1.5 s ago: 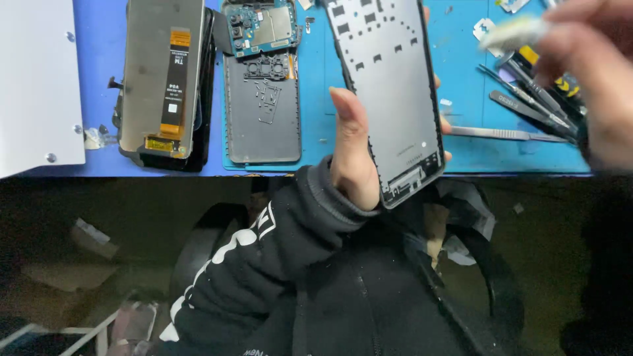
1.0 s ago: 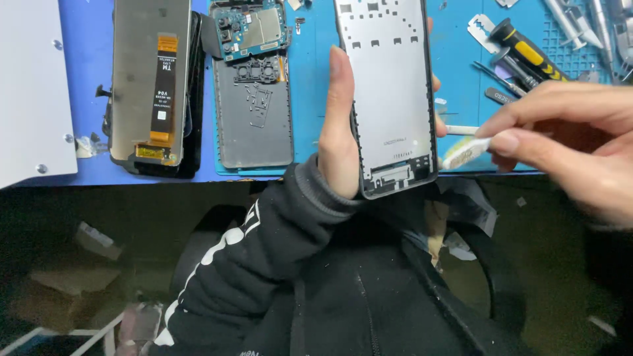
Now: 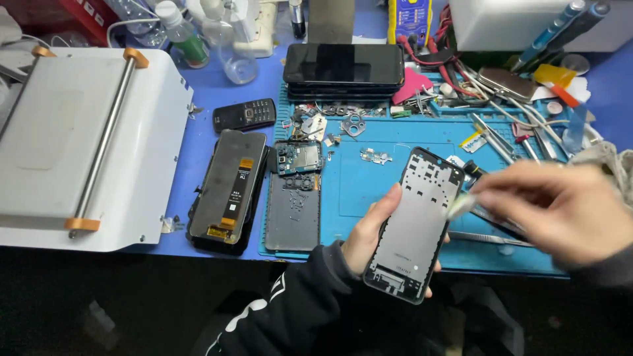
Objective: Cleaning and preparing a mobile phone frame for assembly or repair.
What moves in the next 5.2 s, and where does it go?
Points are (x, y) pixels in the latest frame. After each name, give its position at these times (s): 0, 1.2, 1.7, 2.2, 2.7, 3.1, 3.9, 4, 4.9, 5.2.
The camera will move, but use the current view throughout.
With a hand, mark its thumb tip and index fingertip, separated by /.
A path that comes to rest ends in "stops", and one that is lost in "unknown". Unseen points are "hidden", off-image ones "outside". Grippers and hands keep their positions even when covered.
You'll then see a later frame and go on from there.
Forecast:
phone frame with silver plate: (414, 225) (427, 222) (428, 227) (380, 304) (388, 301) (388, 310) stops
toothbrush with yellow-green bristles: (465, 204) (438, 283) (542, 130) (450, 253) (442, 249) (366, 244) (363, 246) (400, 249) (463, 268) (376, 253)
left hand: (389, 184)/(442, 203) (392, 189)/(447, 213) (396, 197)/(454, 220) (349, 270)/(407, 281) (354, 267)/(409, 277) (355, 279)/(411, 301) (355, 283)/(409, 309) (356, 283)/(407, 306) (352, 285)/(409, 302) (353, 286)/(408, 309)
right hand: (485, 208)/(478, 196) (464, 261)/(453, 247) (545, 150)/(543, 162) (462, 258)/(462, 247) (454, 254)/(455, 246) (391, 251)/(386, 239) (387, 253)/(380, 242) (407, 258)/(396, 247) (474, 270)/(471, 244) (400, 261)/(391, 251)

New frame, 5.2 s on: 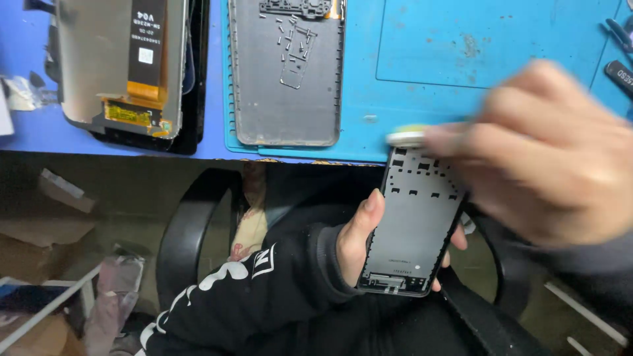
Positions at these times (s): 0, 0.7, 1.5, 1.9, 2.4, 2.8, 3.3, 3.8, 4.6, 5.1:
phone frame with silver plate: (413, 216) (413, 212) (420, 216) (412, 218) (414, 217) (410, 214) (411, 211) (456, 229) (496, 165) (482, 161)
toothbrush with yellow-green bristles: (413, 137) (447, 134) (597, 137) (394, 130) (520, 139) (460, 65) (450, 114) (509, 198) (529, 184) (571, 160)
left hand: (366, 187)/(440, 215) (364, 184)/(438, 211) (365, 183)/(450, 197) (362, 181)/(440, 212) (357, 181)/(443, 199) (356, 182)/(434, 214) (356, 170)/(435, 203) (348, 144)/(459, 233) (502, 221)/(531, 188) (496, 212)/(535, 186)
right hand: (454, 153)/(448, 139) (472, 158)/(454, 136) (454, 146)/(440, 131) (451, 150)/(439, 131) (490, 178)/(467, 159) (471, 220)/(419, 192) (481, 147)/(467, 122) (535, 213)/(531, 190) (551, 199)/(563, 178) (589, 193)/(588, 169)

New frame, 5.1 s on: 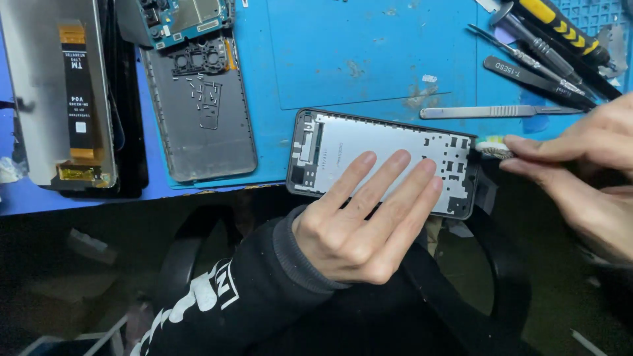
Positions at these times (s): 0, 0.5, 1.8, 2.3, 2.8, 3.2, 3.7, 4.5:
phone frame with silver plate: (384, 164) (393, 168) (382, 176) (384, 168) (391, 174) (392, 175) (388, 177) (379, 176)
toothbrush with yellow-green bristles: (497, 148) (364, 126) (344, 133) (377, 129) (378, 136) (531, 142) (427, 162) (330, 132)
left hand: (404, 207)/(429, 179) (408, 221)/(430, 187) (401, 225)/(410, 200) (404, 222)/(414, 200) (407, 215)/(428, 187) (411, 222)/(428, 194) (401, 218)/(419, 199) (407, 227)/(413, 208)
right hand: (520, 176)/(513, 154) (406, 140)/(403, 126) (363, 139)/(363, 124) (426, 138)/(432, 129) (408, 144)/(405, 128) (528, 149)/(516, 139) (425, 168)/(417, 157) (378, 142)/(375, 124)

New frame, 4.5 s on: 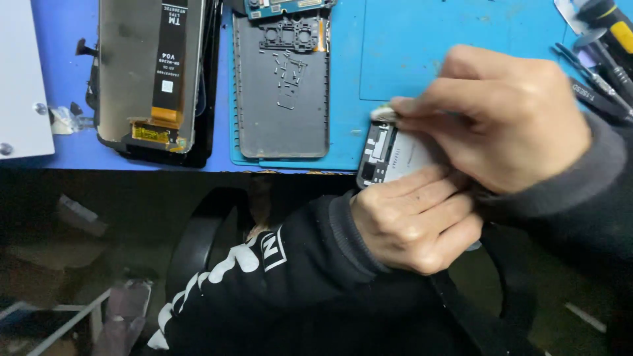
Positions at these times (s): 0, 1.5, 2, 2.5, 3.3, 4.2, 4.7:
phone frame with silver plate: (440, 163) (440, 162) (462, 150) (464, 142) (451, 155) (443, 163) (441, 160)
toothbrush with yellow-green bristles: (387, 115) (371, 106) (512, 103) (590, 100) (565, 109) hidden hidden
left hand: (463, 217)/(474, 198) (456, 214)/(466, 205) (481, 189)/(505, 172) (479, 177)/(501, 158) (462, 193)/(483, 180) (465, 211)/(479, 193) (467, 210)/(478, 192)
right hand: (436, 130)/(436, 112) (393, 120)/(407, 103) unknown

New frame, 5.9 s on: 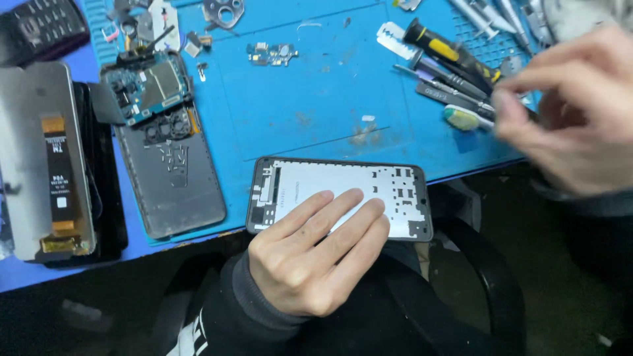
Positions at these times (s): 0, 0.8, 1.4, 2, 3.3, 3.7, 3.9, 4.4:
phone frame with silver plate: (339, 199) (336, 216) (334, 219) (338, 221) (333, 192) (335, 190) (332, 192) (330, 194)
metal scalpel: (531, 114) (574, 105) (542, 163) (535, 179) (507, 148) (502, 148) (487, 144) (489, 143)
left hand: (369, 235)/(380, 219) (367, 256)/(373, 238) (372, 251)/(382, 224) (377, 248)/(385, 225) (371, 216)/(381, 193) (369, 216)/(382, 192) (365, 218)/(380, 196) (364, 222)/(377, 197)
right hand: (496, 106)/(508, 91) (555, 92)/(530, 99) (456, 169)/(460, 149) (458, 168)/(463, 156) (470, 149)/(465, 161) (464, 144)/(468, 147) (448, 142)/(453, 148) (448, 142)/(448, 152)

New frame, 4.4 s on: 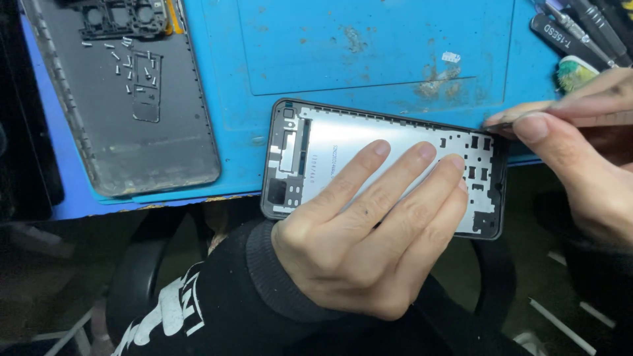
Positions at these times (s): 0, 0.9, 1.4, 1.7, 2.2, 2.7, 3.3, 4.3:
metal scalpel: (591, 121) (580, 116) (584, 102) (578, 119) (567, 96) (575, 94) (545, 85) (520, 82)
left hand: (430, 213)/(456, 183) (428, 227)/(439, 189) (431, 230)/(443, 189) (434, 223)/(438, 187) (437, 228)/(442, 185) (434, 228)/(440, 186) (435, 237)/(440, 183) (425, 236)/(432, 185)
right hand: (527, 111)/(515, 124) (500, 109)/(492, 119) (508, 90)/(502, 101) (521, 112)/(508, 122) (489, 95)/(490, 106) (506, 96)/(489, 109) (465, 89)/(453, 100) (441, 89)/(428, 99)

